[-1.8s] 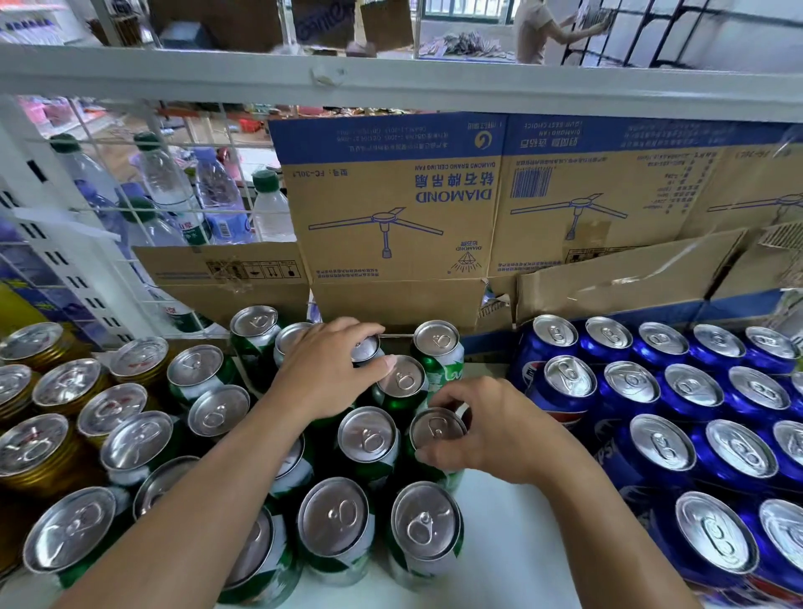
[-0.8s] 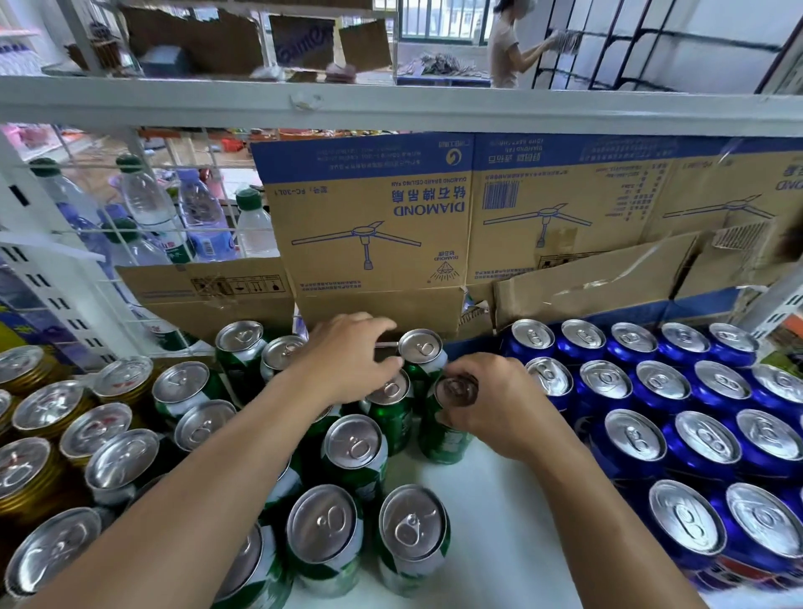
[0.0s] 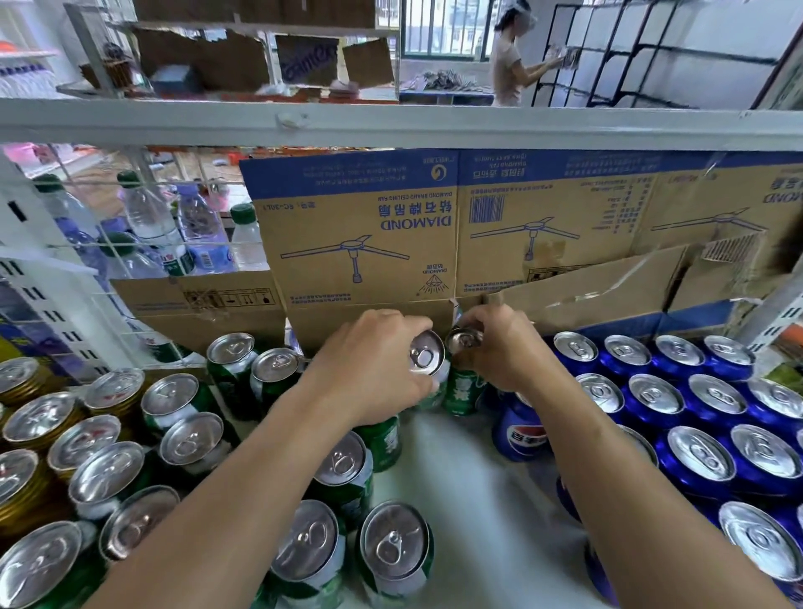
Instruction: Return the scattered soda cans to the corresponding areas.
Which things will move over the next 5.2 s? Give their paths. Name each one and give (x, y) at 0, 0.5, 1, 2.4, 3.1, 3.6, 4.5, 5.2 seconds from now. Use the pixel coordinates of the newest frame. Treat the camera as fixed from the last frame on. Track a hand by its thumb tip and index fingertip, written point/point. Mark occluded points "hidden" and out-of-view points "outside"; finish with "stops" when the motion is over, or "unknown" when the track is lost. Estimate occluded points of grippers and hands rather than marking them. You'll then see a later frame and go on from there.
green soda can: (464, 369) (449, 357) (440, 366) stops
green soda can: (427, 368) (436, 414) (431, 447) (440, 427) (446, 436) (444, 427) (442, 412) (444, 411)
green soda can: (380, 441) (380, 441) hidden (383, 426) (408, 401) (481, 478) (454, 488) (455, 487)
left hand: (440, 376)/(432, 328) (460, 418)/(450, 369) (456, 463)/(441, 401) (397, 425)/(381, 386) (443, 404)/(430, 324) (506, 475)/(516, 385) (420, 417)/(434, 393) (426, 415)/(441, 387)
right hand: (452, 358)/(452, 334) (432, 360)/(440, 336) (473, 394)/(458, 381) (436, 419)/(438, 365) (452, 429)/(451, 369) (475, 507)/(472, 415) (425, 515)/(472, 459) (468, 407)/(476, 381)

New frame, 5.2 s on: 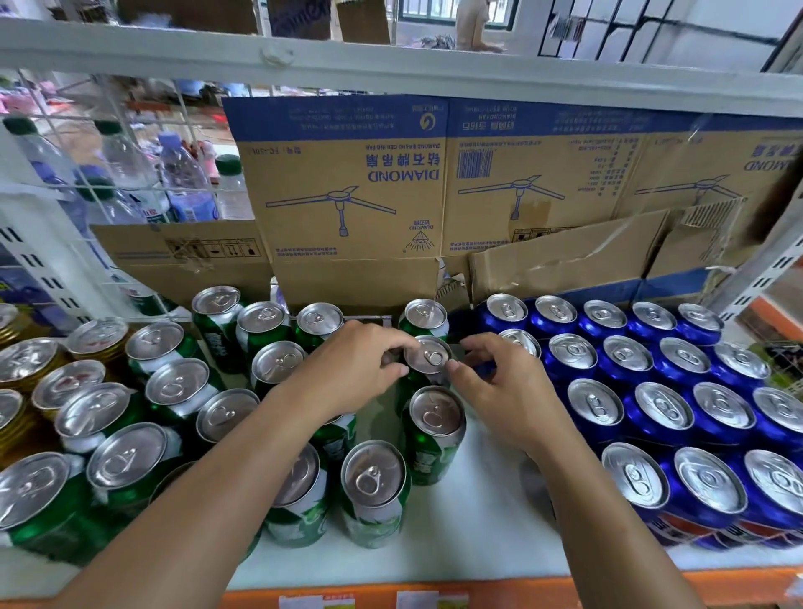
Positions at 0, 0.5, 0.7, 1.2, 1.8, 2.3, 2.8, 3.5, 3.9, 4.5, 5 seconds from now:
green soda can: (427, 364) (436, 363) (428, 364) (422, 365) (424, 364) (430, 363) (433, 363) (434, 362) (384, 373) (367, 381) (367, 381)
green soda can: (334, 434) (334, 434) (334, 434) (339, 410) (371, 374) (373, 376) (370, 376) (368, 369) (333, 292) (402, 279) (457, 330)
left hand: (409, 367)/(424, 341) (409, 368)/(423, 335) (401, 367)/(411, 334) (354, 425)/(360, 372) (386, 364)/(401, 326) (391, 369)/(392, 330) (387, 371)/(386, 316) (385, 368)/(379, 318) (355, 275)/(337, 221) (436, 259)/(413, 201) (403, 320)/(394, 277)
right hand: (449, 359)/(458, 337) (450, 357)/(443, 355) (437, 357)/(437, 345) (435, 354)/(436, 334) (437, 353)/(440, 336) (440, 351)/(442, 337) (437, 348)/(443, 337) (416, 364)/(437, 350) (363, 363)/(396, 352) (402, 367)/(408, 325) (428, 346)/(457, 294)

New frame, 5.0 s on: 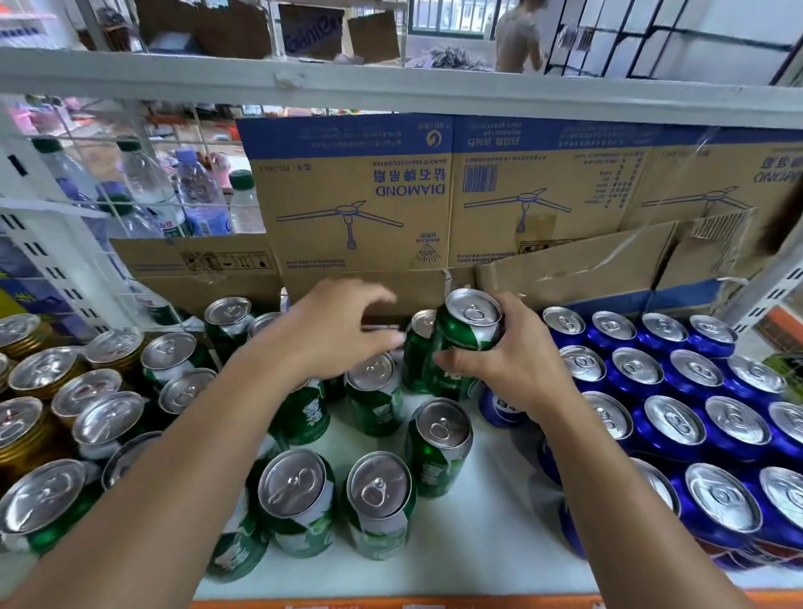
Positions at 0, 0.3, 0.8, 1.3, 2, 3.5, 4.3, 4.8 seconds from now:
green soda can: (374, 393) (379, 391) (383, 391) (381, 382) (366, 382) (372, 370) (376, 346) (376, 342)
green soda can: (463, 342) (443, 359) (441, 375) (437, 374) (430, 367) stops
green soda can: (379, 502) (379, 502) (379, 502) (379, 502) (375, 504) (371, 441) stops
left hand: (409, 332)/(400, 289) (389, 409)/(376, 358) (396, 400)/(397, 352) (392, 392)/(394, 331) (384, 382)/(374, 326) (378, 373)/(375, 360) (381, 333)/(394, 311) (398, 333)/(395, 314)
right hand: (434, 358)/(463, 306) (423, 386)/(442, 347) (436, 384)/(437, 349) (431, 383)/(437, 346) (350, 520)/(372, 467) (351, 426)/(369, 400) (370, 391)/(388, 373) (427, 314)/(443, 326)

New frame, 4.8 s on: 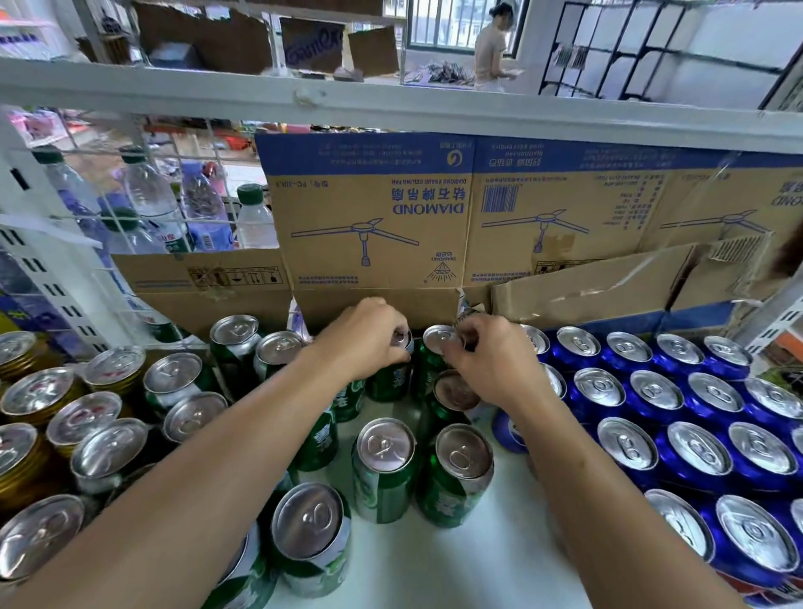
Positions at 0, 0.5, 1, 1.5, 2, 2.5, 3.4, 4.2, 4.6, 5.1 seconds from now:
green soda can: (384, 468) (384, 468) (384, 468) (381, 469) (381, 430) (376, 438) (387, 413) (388, 417) (388, 415) (394, 397)
green soda can: (314, 438) (314, 438) (314, 438) (314, 438) (304, 424) (303, 425) (302, 425) (304, 425) (326, 434) (392, 477)
left hand: (411, 354)/(406, 334) (410, 354)/(405, 330) (411, 364)/(400, 325) (348, 377)/(340, 338) (332, 420)/(327, 360) (332, 421)/(326, 359) (332, 419)/(327, 358) (329, 423)/(326, 361) (352, 429)/(344, 385) (418, 481)/(416, 428)
right hand: (442, 336)/(458, 348) (433, 353)/(448, 323) (441, 343)/(453, 317) (364, 473)/(385, 431) (366, 418)/(384, 405) (338, 411)/(385, 391) (379, 400)/(406, 390) (375, 408)/(396, 396) (378, 372)/(389, 341) (452, 400)/(454, 382)

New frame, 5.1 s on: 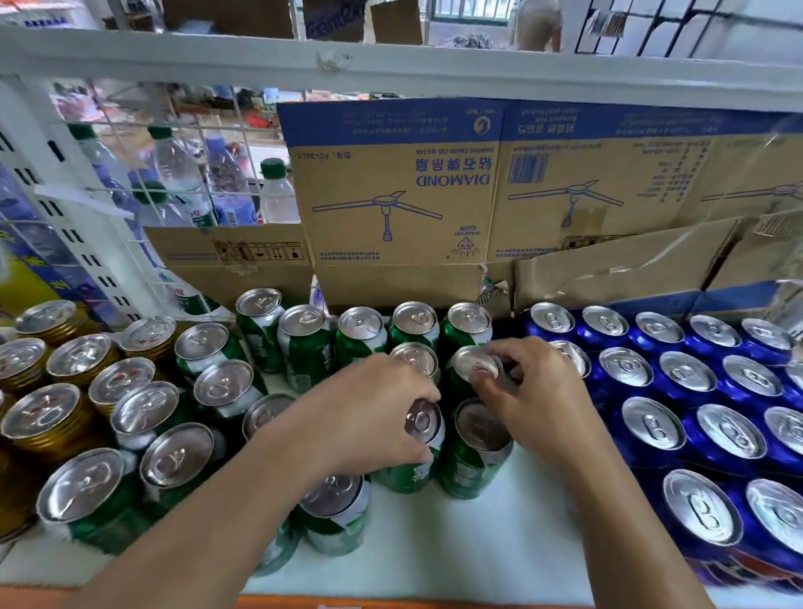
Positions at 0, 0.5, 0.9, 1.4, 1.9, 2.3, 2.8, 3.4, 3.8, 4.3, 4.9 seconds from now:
green soda can: (335, 511) (335, 511) (335, 511) (335, 511) (335, 511) (335, 511) (333, 494) (420, 519) (492, 517) stops
green soda can: (274, 545) (274, 545) (274, 545) (274, 545) (274, 545) (274, 545) (273, 509) (302, 521) (376, 516) (386, 509) (413, 515)
left hand: (438, 449)/(435, 400) (433, 460)/(436, 383) (445, 463)/(436, 385) (456, 441)/(429, 381) (431, 372)/(399, 340) (398, 386)/(385, 354) (300, 532)/(292, 449) (317, 553)/(303, 484) (405, 549)/(392, 459) (417, 554)/(399, 479) (449, 571)/(422, 474)
right hand: (473, 373)/(475, 356) (451, 404)/(455, 358) (450, 450)/(492, 370) (463, 416)/(488, 361) (471, 382)/(462, 377) (422, 391)/(421, 362) (297, 516)/(307, 479) (395, 537)/(422, 498) (478, 531)/(497, 480) (488, 530)/(508, 450) (489, 534)/(515, 453)

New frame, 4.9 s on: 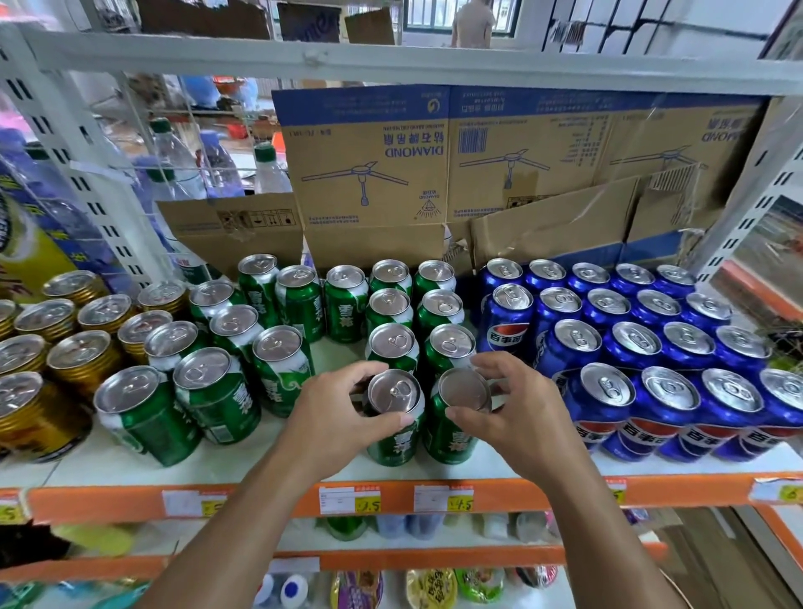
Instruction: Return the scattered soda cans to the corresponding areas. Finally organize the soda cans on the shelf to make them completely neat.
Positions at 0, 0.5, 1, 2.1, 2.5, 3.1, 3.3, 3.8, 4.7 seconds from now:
green soda can: (284, 367) (284, 367) (284, 367) (284, 367) (284, 367) (284, 367) (284, 367) (274, 362) (325, 322)
green soda can: (261, 286) (261, 286) (261, 286) (261, 286) (261, 286) (261, 286) (257, 283) (250, 283) (255, 260)
green soda can: (300, 301) (300, 301) (300, 301) (298, 295) (299, 290) (292, 276) (292, 276) (292, 276) hidden
green soda can: (346, 301) (346, 301) (343, 300) (333, 288) (328, 280) (315, 266) (291, 245) stops
left hand: (415, 421)/(397, 373) (416, 421)/(394, 372) (298, 360)/(296, 321) (309, 294)/(316, 273) (310, 291)/(321, 261) (295, 278)/(294, 245) (277, 283)/(270, 250) (268, 288)/(258, 264) (286, 259)/(287, 224)
right hand: (447, 408)/(467, 354) (421, 366)/(435, 335) (336, 295)/(341, 276) (332, 281)/(344, 263) (334, 279)/(346, 268) (330, 271)/(341, 259) (306, 260)/(314, 257) (258, 369)/(277, 341) (318, 306)/(329, 289)

